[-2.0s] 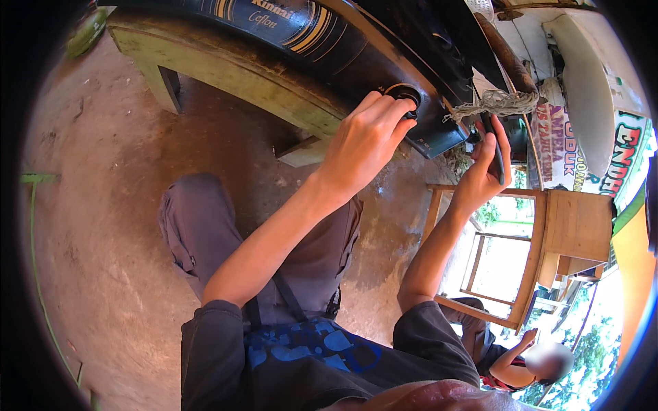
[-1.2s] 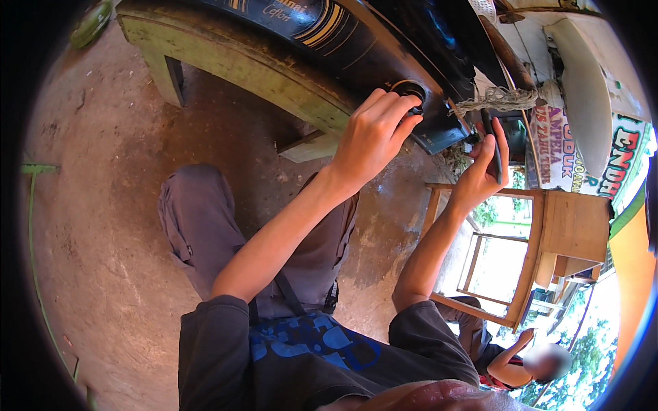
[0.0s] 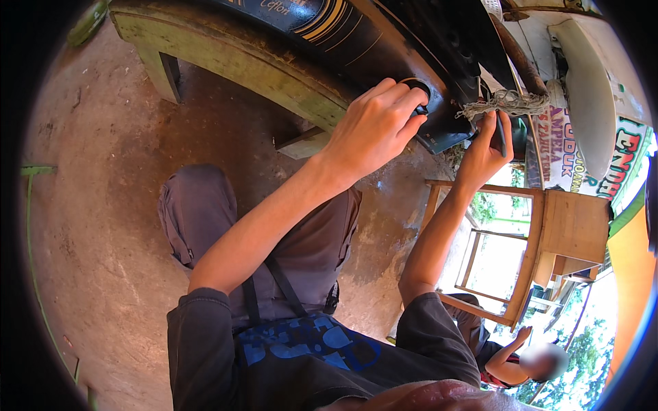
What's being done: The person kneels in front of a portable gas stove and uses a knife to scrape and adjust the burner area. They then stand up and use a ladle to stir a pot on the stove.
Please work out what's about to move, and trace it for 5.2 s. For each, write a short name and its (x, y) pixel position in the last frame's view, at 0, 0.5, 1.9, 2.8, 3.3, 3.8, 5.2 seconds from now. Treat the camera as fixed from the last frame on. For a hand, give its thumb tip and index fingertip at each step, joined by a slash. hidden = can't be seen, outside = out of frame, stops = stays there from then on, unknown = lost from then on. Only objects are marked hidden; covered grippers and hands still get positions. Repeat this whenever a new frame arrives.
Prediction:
left hand: (420, 119)/(421, 105) (410, 118)/(426, 103) (411, 115)/(417, 101) (420, 121)/(421, 105) (399, 117)/(413, 107) (419, 121)/(421, 102) (420, 124)/(422, 109)
right hand: (492, 111)/(493, 104) (498, 122)/(500, 109) (499, 124)/(501, 110) (500, 131)/(503, 114) (499, 130)/(502, 116) (500, 127)/(503, 111) (492, 113)/(492, 107)

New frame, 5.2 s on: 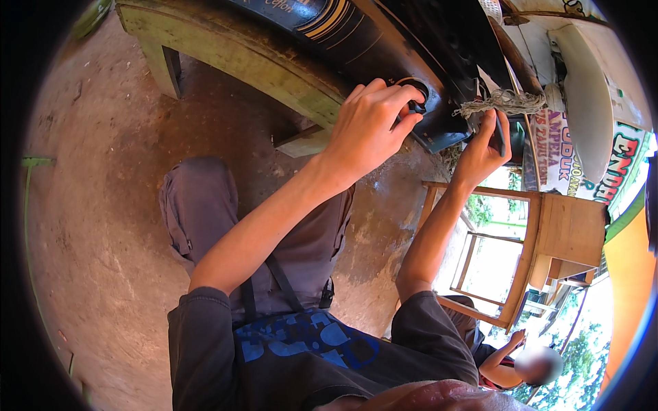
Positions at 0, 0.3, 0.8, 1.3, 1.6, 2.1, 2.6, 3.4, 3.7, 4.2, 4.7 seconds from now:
black-handled knife: (493, 115) (493, 116) (488, 113) (487, 113) (481, 113) (486, 117) (478, 104) (485, 123) (483, 128) (486, 125) (485, 130)
left hand: (417, 118)/(419, 102) (417, 118)/(418, 103) (417, 118)/(419, 102) (418, 118)/(418, 102) (418, 121)/(419, 104) (418, 122)/(419, 104) (417, 117)/(418, 101) (397, 108)/(414, 104) (404, 110)/(419, 101) (414, 116)/(418, 102) (415, 116)/(421, 99)
right hand: (488, 109)/(489, 104) (488, 111)/(487, 105) (477, 106)/(481, 103) (472, 101)/(478, 90) (476, 107)/(483, 93) (476, 112)/(481, 109) (468, 99)/(474, 90) (486, 135)/(493, 118) (485, 134)/(488, 119) (490, 139)/(496, 121) (489, 144)/(493, 126)

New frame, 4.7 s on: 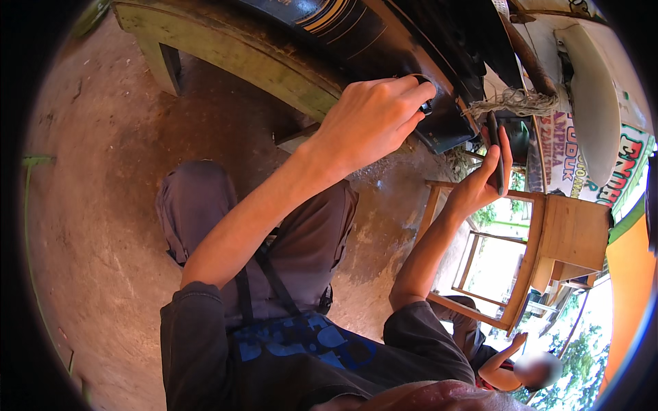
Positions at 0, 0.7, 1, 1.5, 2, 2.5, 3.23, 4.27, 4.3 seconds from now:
black-handled knife: (493, 132) (497, 126) (499, 123) (494, 124) (494, 122) (503, 119) (501, 118) (499, 129) (498, 128)
left hand: (420, 116)/(426, 98) (415, 110)/(427, 98) (426, 115)/(419, 96) (419, 113)/(423, 91) (406, 110)/(426, 97) (413, 115)/(434, 107) (413, 111)/(437, 103) (420, 126)/(428, 103) (418, 125)/(429, 103)
right hand: (497, 146)/(502, 127) (500, 137)/(506, 119) (503, 141)/(508, 122) (499, 142)/(502, 125) (497, 137)/(502, 121) (497, 108)/(496, 102) (505, 128)/(509, 113) (505, 143)/(508, 126) (504, 143)/(507, 125)

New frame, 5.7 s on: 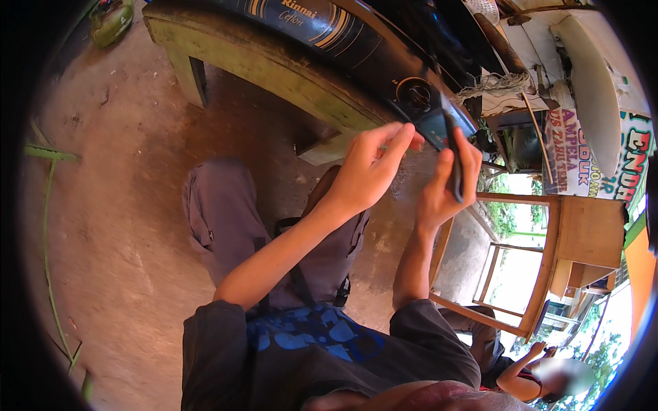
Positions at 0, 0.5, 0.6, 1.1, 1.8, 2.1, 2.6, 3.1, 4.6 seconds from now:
black-handled knife: (448, 121) (348, 93) (339, 68) (308, 38) outside outside (435, 1) (439, 2) outside
black stove knob: (414, 97) (414, 97) (414, 97) (409, 75) (414, 79) (417, 80) hidden hidden hidden
left hand: (413, 134)/(419, 134) (363, 127)/(379, 128) (341, 111)/(357, 111) (279, 63)/(275, 59) outside outside (429, 7)/outside (438, 6)/outside outside
right hand: (444, 146)/(458, 129) (373, 165)/(368, 124) (402, 151)/(408, 109) (394, 98)/(407, 90) (373, 97)/(381, 89) (387, 102)/(396, 95) (399, 99)/(409, 96) (398, 99)/(406, 97) (386, 106)/(395, 97)

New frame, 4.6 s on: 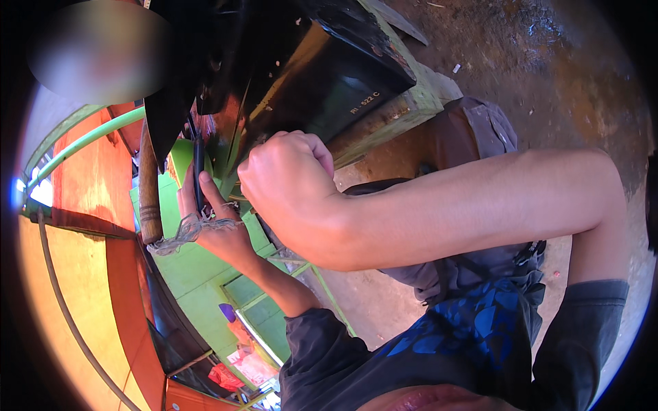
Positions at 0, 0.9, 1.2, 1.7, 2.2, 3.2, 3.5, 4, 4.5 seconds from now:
right hand: (311, 188)/(301, 179) (313, 158)/(302, 148) (312, 177)/(304, 168) (318, 163)/(315, 152) (309, 160)/(303, 152) (308, 154)/(295, 151) (307, 154)/(294, 151) (304, 157)/(294, 151) (305, 165)/(300, 153)

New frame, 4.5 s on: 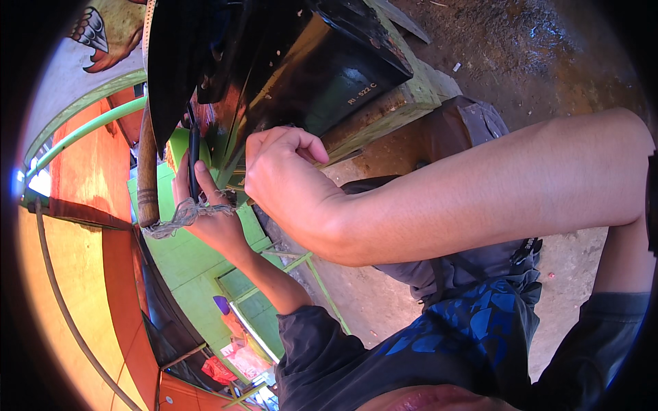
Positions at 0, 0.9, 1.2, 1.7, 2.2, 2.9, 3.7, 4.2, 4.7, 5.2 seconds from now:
black-handled knife: (193, 134) (207, 177) (202, 166) (200, 141) (200, 128) (202, 124) stops
left hand: (198, 163)/(189, 152) (216, 212)/(206, 208) (211, 203)/(201, 198) (206, 174)/(196, 166) (207, 156)/(198, 150) (205, 150)/(199, 145) (206, 149)/(200, 143) (207, 150)/(200, 144) (213, 152)/(206, 145) (211, 152)/(206, 147)
right hand: (303, 156)/(299, 143) (294, 171)/(284, 159) (288, 164)/(281, 151) (289, 163)/(283, 149) (293, 156)/(290, 148) (295, 159)/(293, 152) (293, 159)/(292, 151) stops

